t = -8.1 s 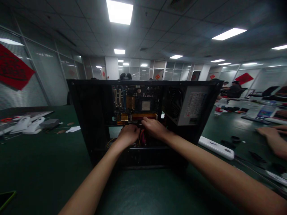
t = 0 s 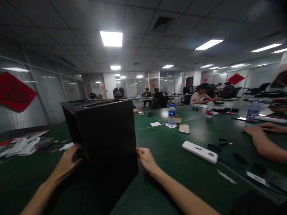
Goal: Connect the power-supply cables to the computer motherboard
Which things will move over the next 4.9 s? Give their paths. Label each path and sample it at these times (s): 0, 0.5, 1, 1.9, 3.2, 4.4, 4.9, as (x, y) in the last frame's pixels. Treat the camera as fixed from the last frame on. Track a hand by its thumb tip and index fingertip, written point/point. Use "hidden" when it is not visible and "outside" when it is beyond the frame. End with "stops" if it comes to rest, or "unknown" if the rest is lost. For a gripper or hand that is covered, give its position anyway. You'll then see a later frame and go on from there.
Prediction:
black open computer case: (104, 149) (115, 137) (121, 138) (116, 137) stops
multicolored power cable bundle with black connector: hidden (123, 143) (125, 143) (118, 146) (128, 133) (129, 134) (128, 137)

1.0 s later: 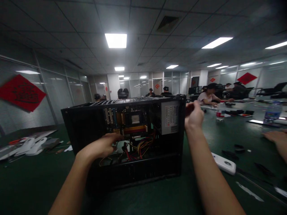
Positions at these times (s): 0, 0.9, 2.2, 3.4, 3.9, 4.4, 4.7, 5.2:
multicolored power cable bundle with black connector: (132, 147) (124, 150) (137, 138) (137, 138) (137, 142) (138, 142) (138, 141) (134, 140)
left hand: (117, 148)/(125, 139) (118, 158)/(122, 153) (128, 139)/(127, 129) (128, 143)/(131, 126) (131, 149)/(134, 133) (136, 150)/(135, 134) (135, 151)/(132, 135) (131, 148)/(129, 133)

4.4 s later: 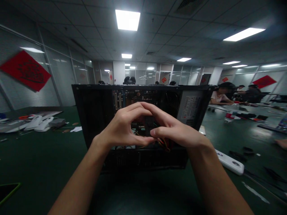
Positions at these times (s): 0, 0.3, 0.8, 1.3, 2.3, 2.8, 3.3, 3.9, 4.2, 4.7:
multicolored power cable bundle with black connector: (153, 130) (153, 128) (149, 126) (147, 125) (150, 124) (151, 123) (151, 123) (151, 124) (152, 124) (153, 124)
left hand: (153, 137)/(153, 119) (151, 138)/(149, 120) (146, 134)/(146, 117) (146, 132)/(145, 117) (147, 130)/(146, 112) (149, 132)/(148, 109) (146, 129)/(147, 109) (146, 131)/(147, 111) (146, 130)/(149, 109) (145, 127)/(147, 108)
right hand: (150, 133)/(136, 102) (149, 137)/(138, 107) (147, 133)/(138, 104) (144, 131)/(136, 104) (143, 124)/(135, 100) (144, 122)/(137, 99) (145, 123)/(138, 99) (145, 125)/(137, 101) (146, 124)/(139, 101) (148, 121)/(139, 101)

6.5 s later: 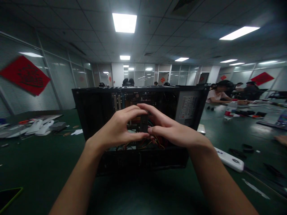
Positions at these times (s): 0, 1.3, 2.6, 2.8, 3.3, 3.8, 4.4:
multicolored power cable bundle with black connector: (148, 128) (152, 129) (147, 128) (144, 130) (145, 134) (144, 134) (145, 136)
left hand: (147, 136)/(149, 115) (148, 135)/(154, 118) (139, 133)/(141, 116) (138, 133)/(141, 118) (137, 133)/(142, 121) (139, 129)/(143, 119) (136, 141)/(138, 138)
right hand: (147, 130)/(137, 104) (150, 133)/(138, 106) (144, 122)/(138, 115) (141, 129)/(136, 126) (138, 132)/(134, 128) (140, 129)/(134, 125) (148, 128)/(146, 127)

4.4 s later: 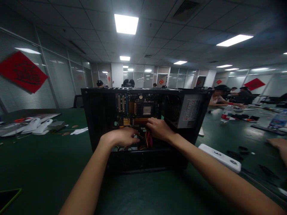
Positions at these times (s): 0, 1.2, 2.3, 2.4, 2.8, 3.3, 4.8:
left hand: (139, 142)/(140, 138) (140, 144)/(138, 144) (142, 145)/(137, 146) (142, 144)/(136, 146) (142, 144)/(134, 147) (141, 145)/(135, 148) (144, 130)/(142, 136)
right hand: (150, 129)/(148, 128) (145, 131)/(145, 131) (144, 130)/(143, 130) (144, 129)/(143, 129) (148, 128)/(146, 128) (150, 127)/(148, 127) (150, 129)/(149, 131)

